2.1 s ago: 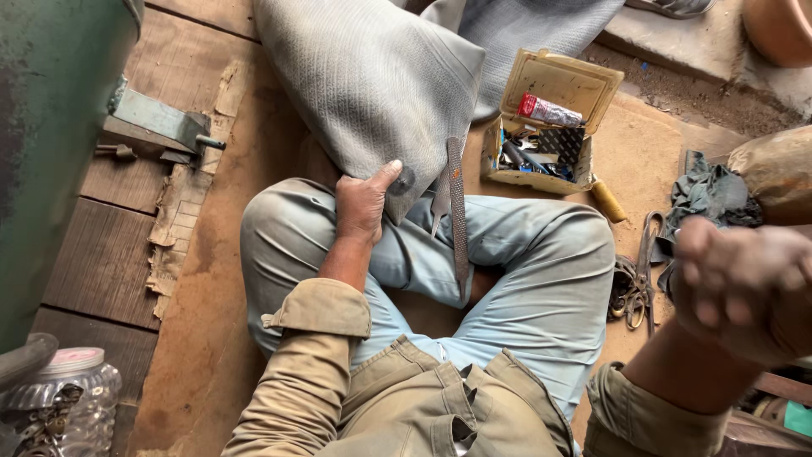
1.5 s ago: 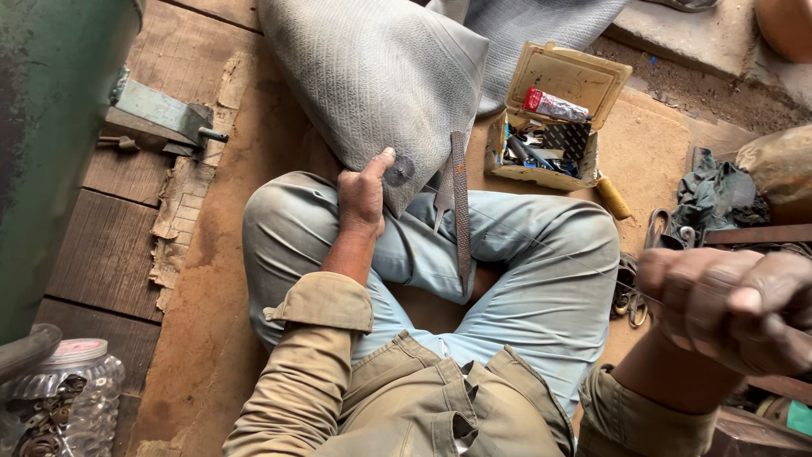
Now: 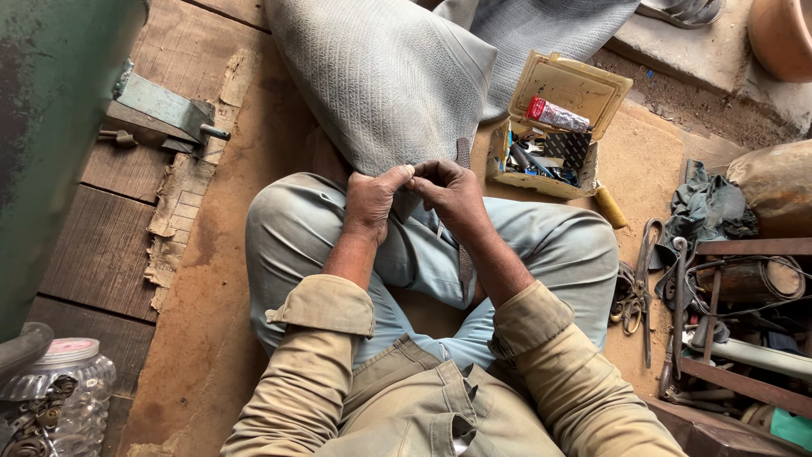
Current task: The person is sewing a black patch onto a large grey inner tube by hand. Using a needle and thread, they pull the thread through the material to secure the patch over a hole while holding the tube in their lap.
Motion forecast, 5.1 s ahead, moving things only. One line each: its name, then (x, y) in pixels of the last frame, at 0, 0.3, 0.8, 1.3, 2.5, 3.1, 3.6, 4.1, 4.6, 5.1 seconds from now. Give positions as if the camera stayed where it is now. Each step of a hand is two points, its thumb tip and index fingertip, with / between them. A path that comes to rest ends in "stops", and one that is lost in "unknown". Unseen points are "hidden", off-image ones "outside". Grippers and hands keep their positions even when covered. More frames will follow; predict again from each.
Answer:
sewing needle with thread: (410, 182) (407, 181) (415, 165) hidden (440, 172) (445, 239) (438, 249) (440, 249) hidden hidden
left hand: (405, 170)/(411, 175) (392, 161)/(400, 161) (392, 149)/(402, 153) (392, 153)/(403, 157) (390, 151)/(401, 154) (390, 153)/(400, 152) (389, 153)/(397, 157) (391, 153)/(400, 157) (399, 186)/(380, 169) (451, 241)/(454, 193)
right hand: (411, 181)/(412, 176) (412, 185)/(410, 181) (417, 164)/(426, 160) (412, 157)/(419, 154) (464, 170)/(453, 172) (455, 239)/(451, 247) (444, 244)/(444, 254) (455, 242)/(447, 248) (530, 249)/(516, 232) (771, 275)/(751, 275)

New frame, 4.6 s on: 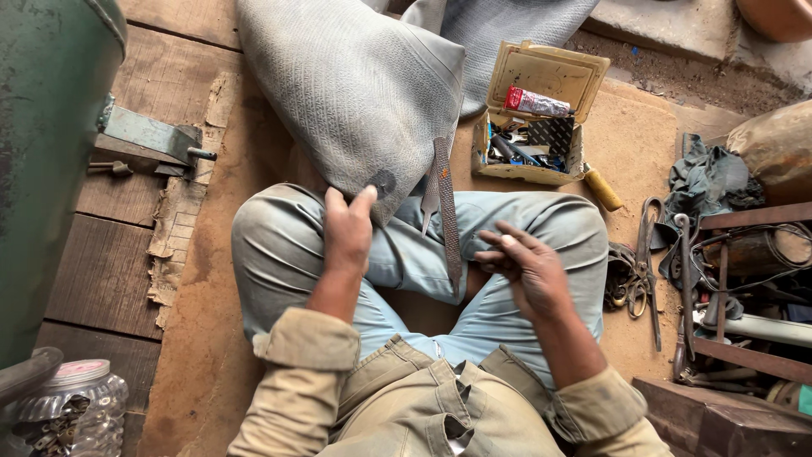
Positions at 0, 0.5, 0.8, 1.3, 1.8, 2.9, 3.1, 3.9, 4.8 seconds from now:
sewing needle with thread: hidden hidden hidden hidden (751, 239) (779, 222) (770, 237) outside outside
left hand: (373, 188)/(356, 174) (426, 236)/(422, 189) (444, 237)/(438, 210) (444, 247)/(440, 234) (394, 203)/(390, 193) (670, 241)/(666, 239) (747, 248)/(738, 247) outside (459, 217)/(451, 174)
right hand: (511, 238)/(498, 223) (754, 240)/(733, 242) outside/(790, 257) (809, 238)/(777, 245) outside/(808, 298) outside outside outside outside

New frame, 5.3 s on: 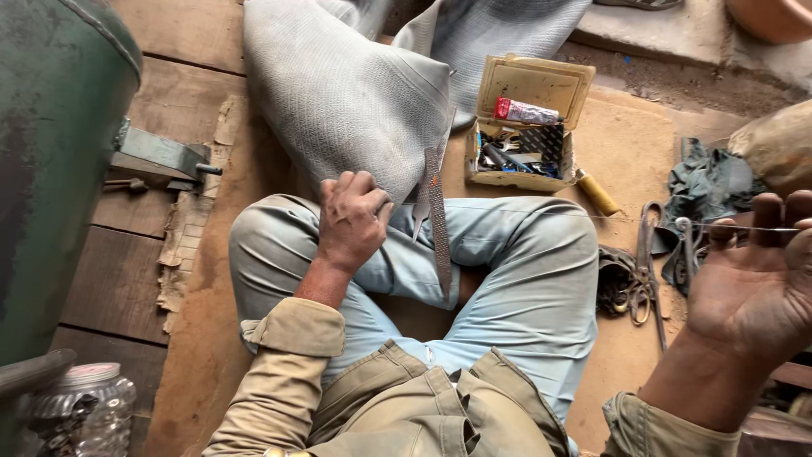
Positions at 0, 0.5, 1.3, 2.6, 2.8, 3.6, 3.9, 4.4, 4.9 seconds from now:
large grey inner tube: (353, 96) (353, 96) (353, 96) (353, 96) (353, 96) (353, 96) (337, 111) stops
sewing needle with thread: (768, 228) (560, 207) (368, 188) (364, 216) (366, 216) (370, 216) (368, 211) stops
left hand: (395, 207)/(389, 203) (390, 253)/(385, 253) (380, 254)/(376, 253) (379, 257)/(371, 257) (379, 253)/(372, 256) (344, 221)/(309, 208) (346, 220)/(307, 205) (349, 216)/(342, 220) (346, 205)/(347, 222)
right hand: (805, 243)/(805, 244) (602, 195)/(595, 202) (364, 192)/(360, 188) (380, 213)/(377, 211) (380, 212)/(377, 210) stops

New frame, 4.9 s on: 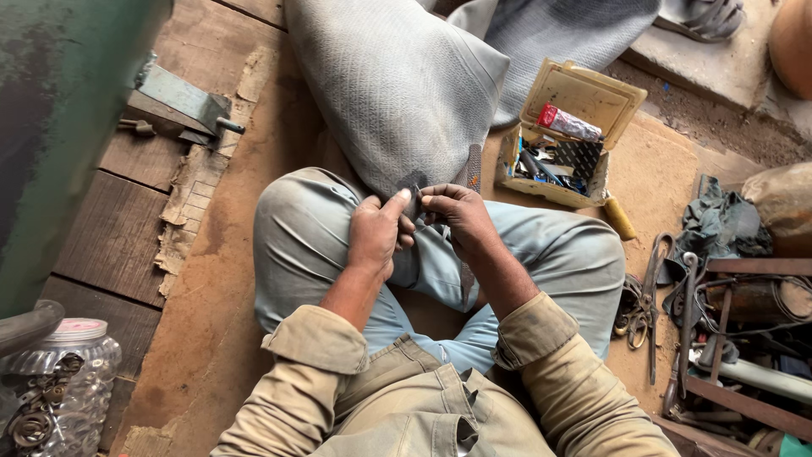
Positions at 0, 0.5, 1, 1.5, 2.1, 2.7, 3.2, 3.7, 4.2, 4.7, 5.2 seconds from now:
sewing needle with thread: (417, 196) (419, 195) (420, 195) (421, 194) (422, 190) (415, 175) (423, 164) (424, 173) (438, 158) (453, 141) (510, 106)
left hand: (404, 190)/(400, 208) (401, 178)/(398, 201) (402, 178)/(399, 200) (402, 178)/(400, 200) (403, 179)/(398, 203) (404, 180)/(398, 204) (416, 188)/(406, 206) (428, 188)/(396, 199) (430, 195)/(402, 203) (424, 241)/(394, 215) (390, 240)/(393, 218)
right hand: (426, 197)/(422, 195) (427, 195)/(422, 189) (427, 196)/(423, 190) (428, 195)/(423, 189) (430, 194)/(429, 192) (421, 178)/(423, 173) (427, 163)/(428, 161) (429, 173)/(428, 168) (422, 168)/(431, 165) (457, 127)/(454, 132) (522, 93)/(512, 99)

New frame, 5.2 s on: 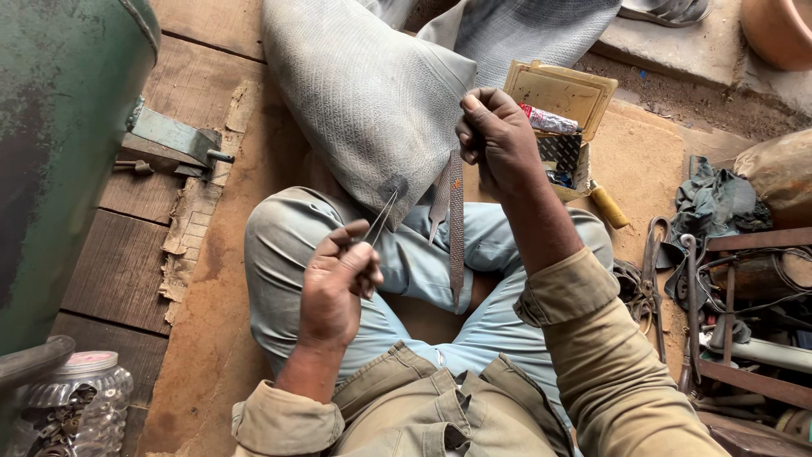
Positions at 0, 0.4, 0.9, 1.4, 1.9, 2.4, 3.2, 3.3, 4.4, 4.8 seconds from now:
sewing needle with thread: (463, 109) (516, 89) (666, 79) (520, 133) (393, 196) (395, 200) (395, 133) (393, 132) (401, 90) (390, 139)
left hand: (362, 247)/(365, 226) (366, 231)/(361, 194) (394, 224)/(386, 192) (382, 202)/(373, 176) (375, 207)/(375, 183) (376, 209)/(369, 180) (399, 212)/(386, 174) (405, 214)/(394, 179) (396, 154)/(392, 149) (377, 137)/(375, 135)
right hand: (471, 96)/(465, 103) (531, 79)/(524, 86) (689, 74)/(664, 88) (530, 143)/(531, 135) (402, 203)/(399, 189) (408, 193)/(405, 197) (402, 121)/(400, 124) (399, 119)/(398, 123) (422, 68)/(415, 76) (396, 136)/(394, 135)

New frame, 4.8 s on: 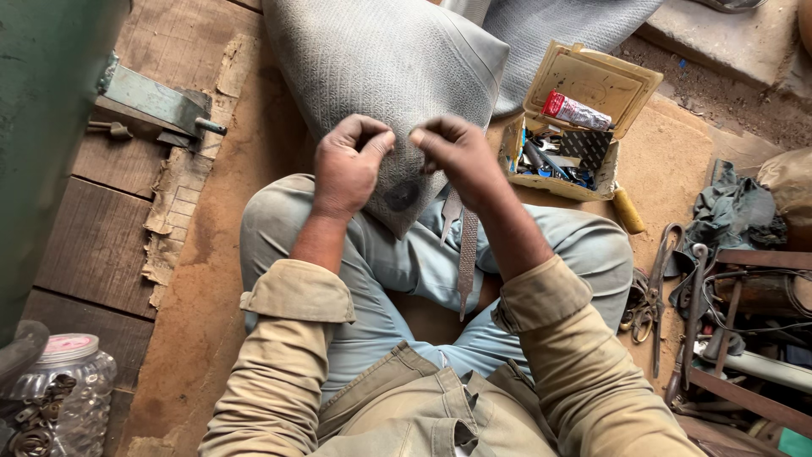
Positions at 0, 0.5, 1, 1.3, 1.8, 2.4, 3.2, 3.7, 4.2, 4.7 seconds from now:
large grey inner tube: (391, 81) (391, 81) (386, 83) (385, 81) (381, 85) (380, 83) (373, 87) (373, 86) (375, 85) (379, 83)
sewing needle with thread: (407, 138) (404, 139) (419, 130) (414, 121) (397, 128) (392, 133) (388, 149) (393, 145) (389, 149) (395, 147)
left hand: (393, 136)/(391, 134) (351, 154)/(315, 128) (394, 202)/(386, 185) (402, 204)/(394, 178) (401, 207)/(393, 178) (400, 207)/(395, 191) (397, 210)/(395, 192) (395, 210)/(395, 193) (396, 210)/(394, 195) (397, 210)/(394, 201)
right hand: (414, 136)/(410, 133) (408, 134)/(403, 147) (433, 118)/(422, 126) (428, 107)/(416, 110) (395, 114)/(399, 110) (385, 109)/(399, 105) (386, 77)/(384, 90) (372, 67)/(372, 81) (378, 67)/(378, 80) (394, 61)/(393, 75)

